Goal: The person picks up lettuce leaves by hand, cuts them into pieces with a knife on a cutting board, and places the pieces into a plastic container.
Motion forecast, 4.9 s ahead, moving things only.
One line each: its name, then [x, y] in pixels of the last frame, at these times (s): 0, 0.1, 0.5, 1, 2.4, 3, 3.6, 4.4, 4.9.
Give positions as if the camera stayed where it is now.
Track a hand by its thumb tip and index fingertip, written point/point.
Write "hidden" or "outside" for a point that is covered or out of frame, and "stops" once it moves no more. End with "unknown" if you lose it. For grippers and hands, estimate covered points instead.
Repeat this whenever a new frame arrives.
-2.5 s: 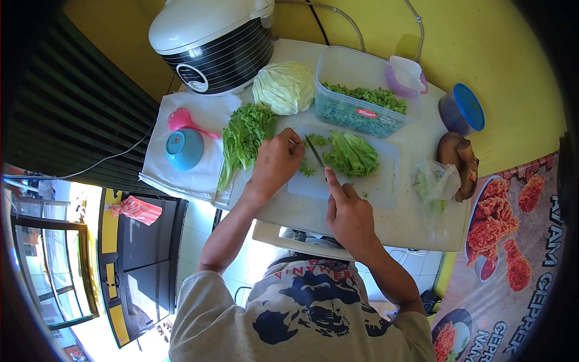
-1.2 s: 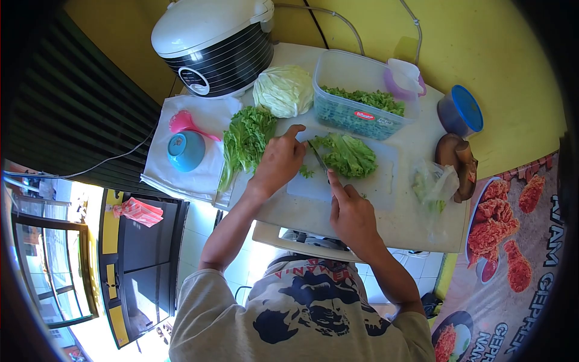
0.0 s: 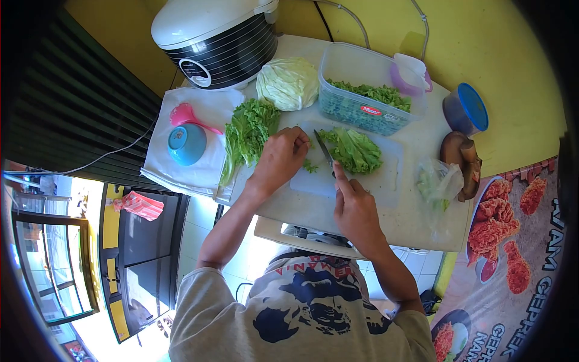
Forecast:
black-handled knife: [331, 160] [335, 165] [340, 184] [331, 180] [366, 172] [371, 173] [379, 179] [353, 142] [338, 162]
small lettuce leaf: [308, 141] [310, 141] [316, 139] [316, 139] [333, 140] [351, 82] hidden hidden hidden
green lettuce leaf: hidden hidden hidden hidden hidden hidden [340, 161] [328, 180] [320, 157]
left hand: [304, 145]/[305, 143] [304, 145]/[302, 143] [308, 160]/[306, 154] [302, 157]/[300, 155] [328, 146]/[335, 132] [348, 86]/[353, 75] [335, 166]/[341, 158] [335, 172]/[337, 172] [313, 156]/[311, 152]
right hand: [340, 192]/[336, 163] [346, 198]/[342, 169] [351, 216]/[349, 186] [340, 215]/[339, 183] [371, 199]/[372, 175] [375, 200]/[377, 176] [382, 206]/[387, 180] [343, 171]/[347, 157] [343, 199]/[348, 164]

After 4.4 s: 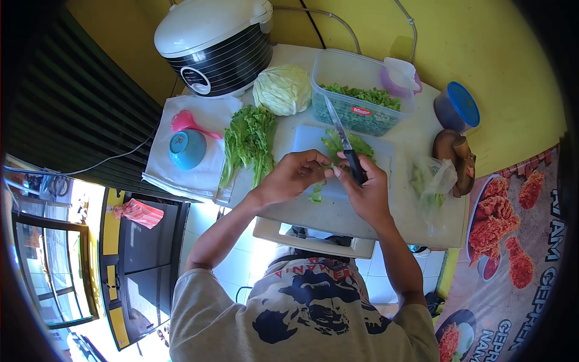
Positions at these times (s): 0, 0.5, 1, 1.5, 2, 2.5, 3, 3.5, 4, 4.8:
black-handled knife: [345, 141] [331, 162] [327, 180] [334, 178] [329, 180] [327, 176] [320, 166] [326, 173] [325, 174] [322, 163]
green lettuce leaf: [323, 178] [315, 158] [316, 158] [314, 157] [311, 156] [310, 154] [308, 153] stops
left hand: [329, 170]/[331, 171] [308, 157]/[306, 153] [308, 157]/[305, 154] [314, 153]/[311, 149] [304, 158]/[304, 133] [305, 157]/[303, 136] [306, 158]/[304, 138] [305, 148]/[299, 132] [301, 149]/[304, 131] [300, 164]/[304, 157]
right hand: [336, 169]/[340, 156] [338, 197]/[341, 162] [335, 217]/[335, 182] [340, 215]/[342, 180] [341, 215]/[337, 183] [336, 212]/[334, 178] [330, 203]/[327, 166] [335, 209]/[335, 175] [336, 207]/[331, 175] [334, 197]/[328, 164]

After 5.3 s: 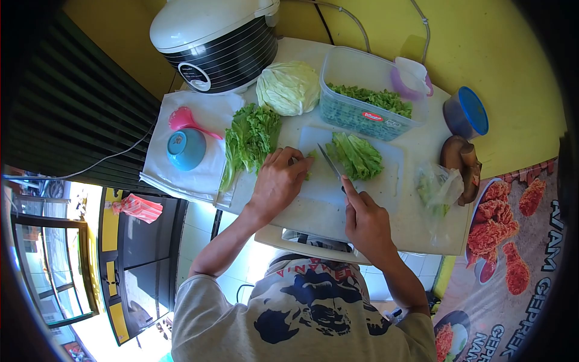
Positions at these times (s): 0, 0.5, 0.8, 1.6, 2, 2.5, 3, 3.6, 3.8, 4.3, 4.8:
black-handled knife: [337, 173] [333, 182] [329, 177] [341, 175] [339, 185] [333, 178] [337, 174] [334, 187] [334, 186] [324, 178] [345, 187]
left hand: [303, 170]/[310, 161] [306, 177]/[309, 164] [306, 177]/[310, 165] [305, 177]/[311, 164] [308, 184]/[310, 168] [307, 183]/[310, 169] [305, 186]/[307, 166] [304, 190]/[306, 172] [303, 190]/[305, 173] [302, 187]/[305, 174] [304, 173]/[301, 164]
right hand: [348, 207]/[344, 176] [348, 212]/[341, 184] [344, 208]/[336, 179] [353, 206]/[348, 178] [355, 212]/[346, 187] [351, 205]/[340, 180] [350, 202]/[341, 175] [352, 213]/[342, 189] [353, 213]/[342, 188] [341, 202]/[330, 177] [357, 212]/[354, 187]

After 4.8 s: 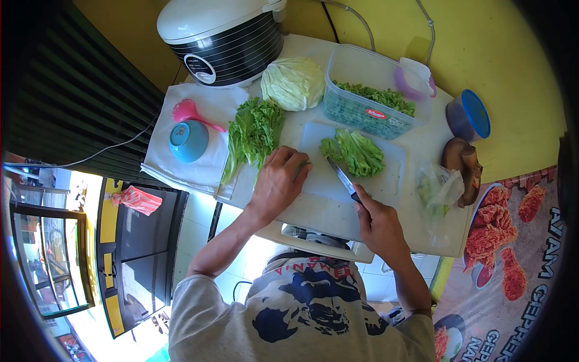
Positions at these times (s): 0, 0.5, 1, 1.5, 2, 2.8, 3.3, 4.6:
black-handled knife: [346, 184] [371, 180] [386, 185] [469, 197] [461, 193] [433, 203] [401, 193] [389, 165]
green lettuce leaf: [307, 163] [326, 159] hidden hidden hidden hidden hidden hidden
left hand: [306, 168]/[304, 159] [322, 167]/[319, 165] [360, 187]/[360, 178] [337, 167]/[338, 144] [329, 148]/[332, 139] [330, 140]/[330, 130] [350, 114]/[355, 107] [353, 159]/[354, 139]
right hand: [357, 209]/[356, 183] [374, 210]/[378, 196] [374, 200]/[378, 196] [462, 213]/[464, 207] [452, 205]/[454, 200] [425, 211]/[426, 212] [396, 205]/[397, 208] [367, 183]/[370, 172]

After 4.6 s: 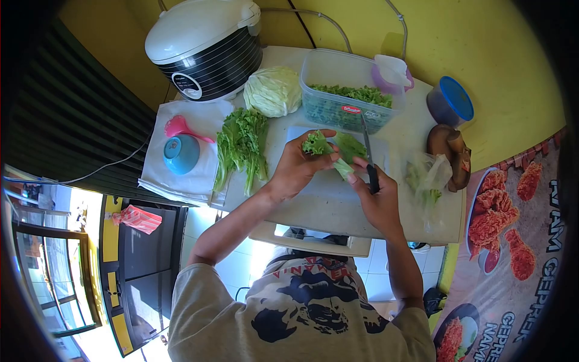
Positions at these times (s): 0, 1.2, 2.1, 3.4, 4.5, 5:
black-handled knife: [369, 156] [360, 155] [335, 181] [333, 183] stops
lettuce leaf with pale stem: [327, 154] [316, 162] [316, 158] [309, 159] [303, 158] [302, 160]
left hand: [333, 153]/[333, 135] [309, 171]/[312, 163] [307, 172]/[314, 165] [303, 173]/[309, 166] [308, 181]/[308, 163] [308, 184]/[307, 166]
right hand: [350, 176]/[352, 165] [357, 175]/[361, 158] [348, 214]/[341, 184] [346, 213]/[340, 186] [346, 206]/[337, 180] [348, 210]/[336, 185]

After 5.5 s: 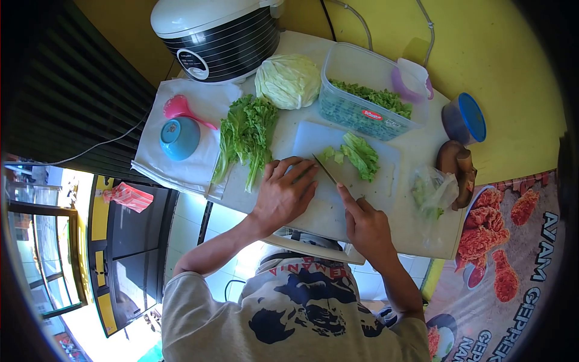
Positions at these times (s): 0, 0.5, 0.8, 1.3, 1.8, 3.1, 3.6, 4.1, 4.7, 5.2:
black-handled knife: [333, 180] [338, 181] [332, 188] [323, 178] [339, 176] [332, 152] [339, 156] [332, 190] [329, 191] [326, 188]
lettuce leaf with pale stem: [311, 163] [304, 164] [307, 160] [303, 159] [303, 166] [308, 174] [312, 164] [309, 165] [307, 166] [304, 167]
left hand: [311, 186]/[314, 168] [315, 186]/[314, 164] [311, 192]/[311, 169] [312, 190]/[311, 170] [302, 167]/[302, 139] [317, 182]/[317, 174] [309, 164]/[304, 159] [306, 164]/[300, 158] stops
right hand: [348, 212]/[341, 184] [348, 213]/[346, 186] [342, 220]/[339, 192] [334, 211]/[329, 182] [347, 207]/[346, 179] [326, 183]/[330, 175] [338, 175]/[340, 162] [342, 225]/[339, 195] [340, 226]/[335, 194] [340, 223]/[332, 193]

